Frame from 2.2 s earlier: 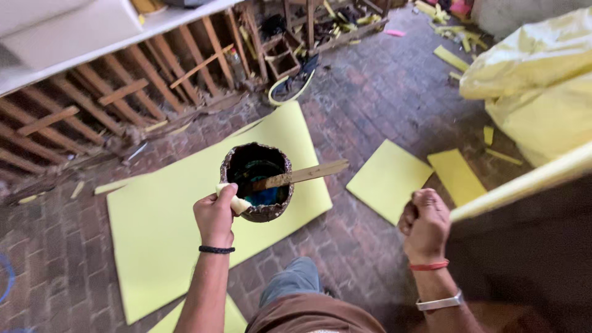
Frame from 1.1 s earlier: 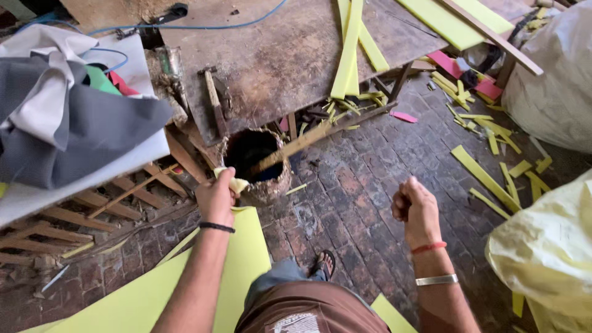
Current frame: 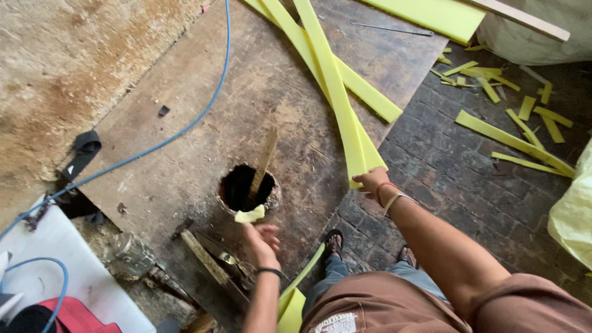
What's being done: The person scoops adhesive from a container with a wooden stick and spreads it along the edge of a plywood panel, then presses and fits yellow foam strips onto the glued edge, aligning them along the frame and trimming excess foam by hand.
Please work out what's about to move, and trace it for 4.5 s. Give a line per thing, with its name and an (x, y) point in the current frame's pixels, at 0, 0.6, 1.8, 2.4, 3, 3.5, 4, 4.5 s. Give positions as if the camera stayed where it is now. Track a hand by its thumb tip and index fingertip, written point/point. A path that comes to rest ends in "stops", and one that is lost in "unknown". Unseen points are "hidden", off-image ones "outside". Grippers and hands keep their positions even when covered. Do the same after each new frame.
long yellow foam strip: (331, 79) (528, 138) hidden hidden hidden hidden hidden hidden
left hand: (242, 221)/(269, 225) (501, 243)/(506, 226) unknown
right hand: (350, 177)/(355, 176) (559, 248)/(544, 207) unknown

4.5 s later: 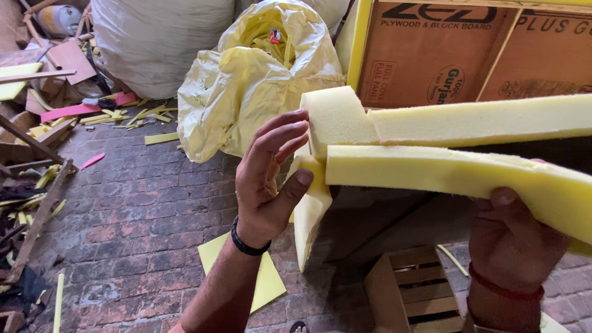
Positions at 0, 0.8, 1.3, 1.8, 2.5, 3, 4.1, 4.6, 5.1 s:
long yellow foam strip: (504, 180) (492, 177) (516, 179) (574, 164) outside outside (579, 140) (584, 139) (565, 133)
left hand: (310, 169)/(300, 131) (343, 151)/(334, 116) (398, 162)/(357, 98) (441, 196)/(457, 152) (477, 190)/(477, 142) (525, 184)/(569, 141) outside outside outside
right hand: (498, 193)/(524, 172) (488, 190)/(515, 176) (484, 177)/(506, 157) (561, 168)/(581, 149) outside outside outside outside outside

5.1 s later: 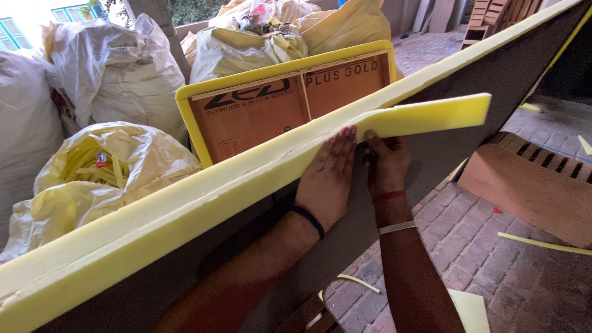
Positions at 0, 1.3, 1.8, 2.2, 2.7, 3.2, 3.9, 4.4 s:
long yellow foam strip: (240, 190) (291, 176) (288, 176) (269, 183) (267, 182) (263, 185) (260, 188) (287, 167)
left hand: (342, 176)/(350, 136) (387, 159)/(396, 123) (377, 132)/(377, 95) (364, 143)/(335, 133) (361, 147)/(332, 134) (363, 147)/(334, 130) (359, 147)/(332, 132) (288, 191)/(242, 178)
right hand: (372, 131)/(380, 123) (436, 102)/(447, 98) (431, 93)/(449, 76) (419, 96)/(438, 77) (371, 93)/(396, 59) (359, 93)/(369, 111) (407, 72)/(403, 77) (340, 106)/(338, 95)

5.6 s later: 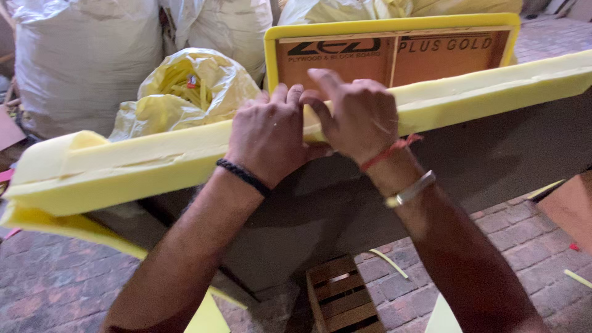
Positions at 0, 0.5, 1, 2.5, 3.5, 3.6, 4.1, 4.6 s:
long yellow foam strip: (324, 134) (345, 125) (260, 148) (178, 171) (178, 175) (183, 175) (174, 172) (174, 172)
left hand: (333, 151)/(294, 97) (256, 160)/(201, 119) (127, 184)/(92, 132) (104, 226)/(78, 203) (87, 205)/(91, 154) (93, 201)/(93, 154) (71, 192)/(80, 148) (77, 235)/(89, 205)
right hand: (314, 102)/(326, 77) (244, 89)/(262, 80) (156, 104)/(193, 97) (63, 204)/(61, 186) (45, 198)/(70, 151) (53, 200)/(74, 150) (121, 226)/(109, 192) (23, 268)/(7, 255)

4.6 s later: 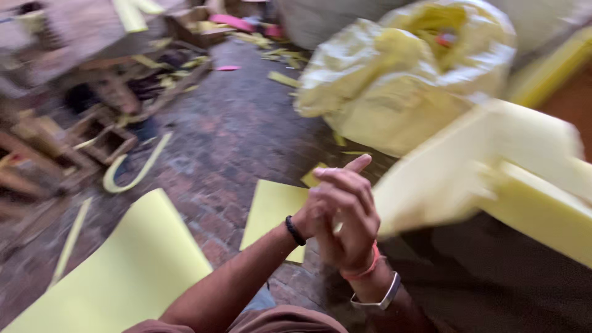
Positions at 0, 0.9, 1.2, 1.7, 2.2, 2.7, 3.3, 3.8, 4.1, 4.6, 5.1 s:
long yellow foam strip: (126, 11) (126, 11) (126, 11) (126, 11) (126, 11) (124, 2) (181, 67) (90, 298) outside outside hidden
left hand: (349, 192)/(361, 157) (107, 96)/(118, 97) (117, 86)/(122, 84) (124, 49)/(129, 54) (137, 35)/(145, 48) (135, 12)/(136, 14) (113, 86)/(122, 86) (174, 214)/(185, 214) outside outside unknown
right hand: (317, 207)/(320, 190) (116, 82)/(128, 65) (137, 59)/(137, 55) (145, 21)/(145, 21) (139, 2)/(144, 4) (169, 22)/(173, 25) (172, 102)/(190, 88) (104, 308)/(123, 316) outside outside unknown

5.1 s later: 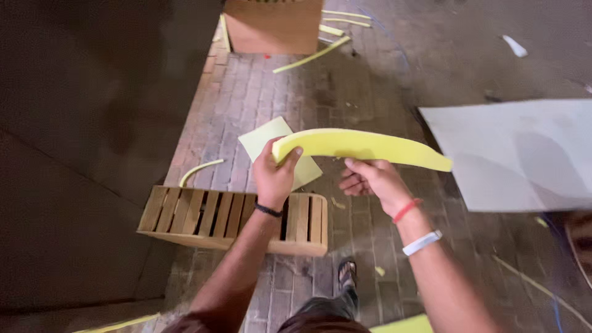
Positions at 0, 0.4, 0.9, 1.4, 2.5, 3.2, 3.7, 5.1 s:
long yellow foam strip: (365, 145) (353, 26) outside outside outside outside outside outside
left hand: (297, 150)/(289, 142) (317, 63)/(311, 53) (210, 32)/(202, 35) (32, 17)/(25, 20) outside outside outside outside
right hand: (350, 161)/(344, 170) (340, 58)/(339, 40) (249, 9)/(249, 10) outside outside outside outside outside

